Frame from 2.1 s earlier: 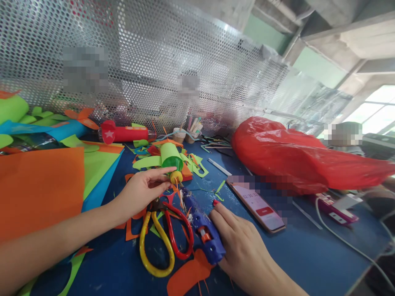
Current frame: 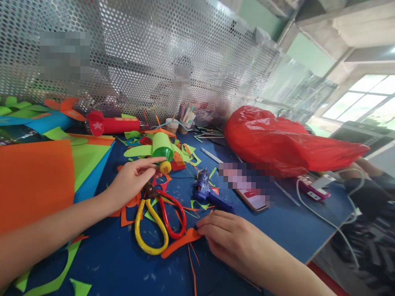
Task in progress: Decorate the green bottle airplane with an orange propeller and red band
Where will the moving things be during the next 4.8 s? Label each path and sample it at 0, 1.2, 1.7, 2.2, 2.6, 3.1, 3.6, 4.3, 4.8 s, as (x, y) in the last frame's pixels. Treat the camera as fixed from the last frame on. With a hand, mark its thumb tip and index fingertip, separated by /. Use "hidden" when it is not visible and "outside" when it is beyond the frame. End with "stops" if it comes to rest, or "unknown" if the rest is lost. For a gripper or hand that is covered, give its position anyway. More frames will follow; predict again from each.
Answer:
orange paper propeller: (188, 237) (163, 172) (162, 170) (164, 167) (164, 170) (164, 172) stops
left hand: (158, 169)/(165, 158) (146, 149)/(165, 159) (151, 151)/(167, 158) (164, 170)/(165, 159) (165, 172)/(166, 159) (166, 175)/(169, 163) stops
right hand: (206, 235)/(196, 240) (171, 173)/(174, 171) (169, 172)/(175, 171) (167, 170)/(176, 169) (166, 173)/(173, 169) (169, 174)/(172, 172) (170, 176)/(171, 175) (170, 175)/(171, 171) (170, 178)/(171, 171)

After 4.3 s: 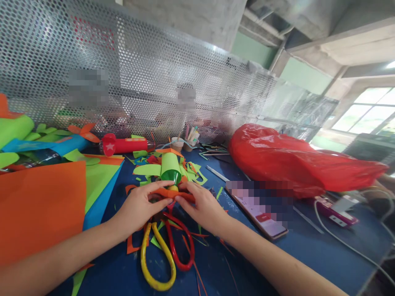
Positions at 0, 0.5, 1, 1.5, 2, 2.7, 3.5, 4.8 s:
left hand: (172, 199)/(175, 182) (171, 199)/(174, 183) (170, 198)/(175, 184) (170, 202)/(177, 185) (171, 200)/(178, 186) (172, 199)/(176, 188) (171, 196)/(175, 184) (166, 189)/(168, 184)
right hand: (176, 197)/(177, 192) (175, 200)/(177, 192) (178, 199)/(178, 192) (177, 198)/(179, 193) (178, 195)/(180, 198) (178, 195)/(179, 198) (222, 226)/(223, 216) (172, 199)/(172, 187)

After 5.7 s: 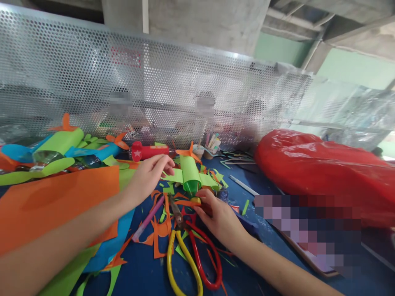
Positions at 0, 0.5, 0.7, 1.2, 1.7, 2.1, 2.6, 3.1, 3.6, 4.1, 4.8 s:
orange paper propeller: (191, 203) (201, 190) (200, 194) (201, 192) (190, 209) (186, 212) (183, 214) stops
green bottle airplane: (190, 174) (198, 163) (196, 164) (199, 162) (185, 173) (184, 178) (181, 182) (180, 182) (175, 187) stops
red paper piece: hidden hidden hidden hidden hidden (152, 152) (173, 171) (171, 171) (174, 179) stops
left hand: (168, 155)/(174, 166) (146, 165)/(144, 170) (145, 174)/(143, 177) (162, 173)/(167, 166) unknown
right hand: (197, 206)/(195, 198) (204, 193)/(206, 187) (203, 197)/(204, 190) (205, 195)/(206, 189) (197, 209)/(195, 200) (193, 213)/(192, 206) (195, 218)/(191, 210) (194, 218)/(190, 211) (194, 216)/(187, 210) stops

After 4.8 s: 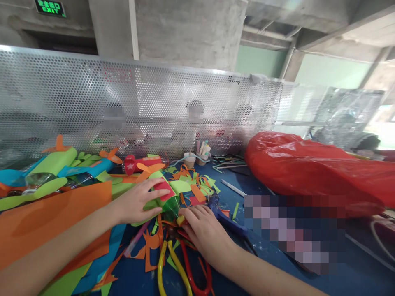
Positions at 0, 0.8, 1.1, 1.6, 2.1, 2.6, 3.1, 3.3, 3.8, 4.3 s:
orange paper propeller: (177, 224) hidden hidden (195, 195) stops
green bottle airplane: (164, 196) (165, 187) stops
red paper piece: (165, 192) (179, 201) (176, 212) (163, 219) (156, 237) (153, 269) (154, 276) (153, 275) stops
yellow and red scissors: (180, 260) (180, 260) (180, 260) (175, 264) (180, 255) (183, 227) stops
left hand: (160, 205)/(170, 191) (170, 213)/(179, 200) (171, 219)/(177, 203) (160, 222)/(169, 211) (156, 235)/(162, 229) (153, 273)/(162, 255) outside (143, 288)/outside (137, 288)/(138, 288) (136, 281)/(142, 290)
right hand: (185, 222)/(178, 216) (186, 210)/(187, 209) (188, 212)/(187, 202) outside/(170, 258) (177, 288)/(178, 265) outside/(167, 277) (168, 278)/(167, 286) (163, 283)/(166, 286) (164, 272)/(164, 280) (167, 268)/(166, 280)

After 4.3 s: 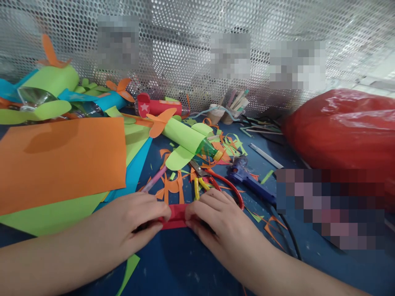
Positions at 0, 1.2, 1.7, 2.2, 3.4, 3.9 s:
red paper piece: (177, 216) (180, 214) (176, 217) (174, 217) (210, 178) (207, 165)
left hand: (159, 220)/(166, 228) (164, 232)/(180, 233) (132, 237)/(158, 243) (158, 234)/(158, 220) (208, 169)/(205, 171) (205, 161)/(207, 164)
right hand: (191, 215)/(190, 226) (190, 246)/(189, 237) (201, 246)/(208, 248) (194, 233)/(198, 226) (219, 177)/(226, 175) (222, 168)/(215, 176)

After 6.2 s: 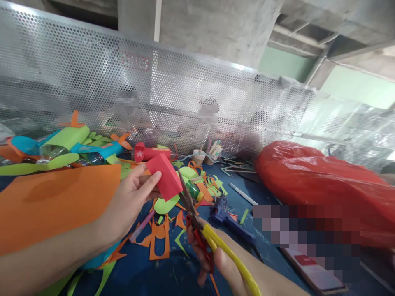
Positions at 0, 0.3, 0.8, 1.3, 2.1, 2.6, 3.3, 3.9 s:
left hand: (163, 171)/(165, 162) (167, 175)/(167, 164) (167, 175)/(168, 166) (166, 176)/(168, 166) (168, 176)/(169, 166) (167, 176)/(169, 166) (168, 176)/(170, 166) (168, 177)/(172, 173)
right hand: (212, 249)/(190, 251) (210, 250)/(187, 245) (214, 257)/(193, 254) (213, 256)/(193, 252) (216, 260)/(202, 254) (210, 260)/(203, 255) (209, 259)/(202, 254) (202, 254)/(205, 256)

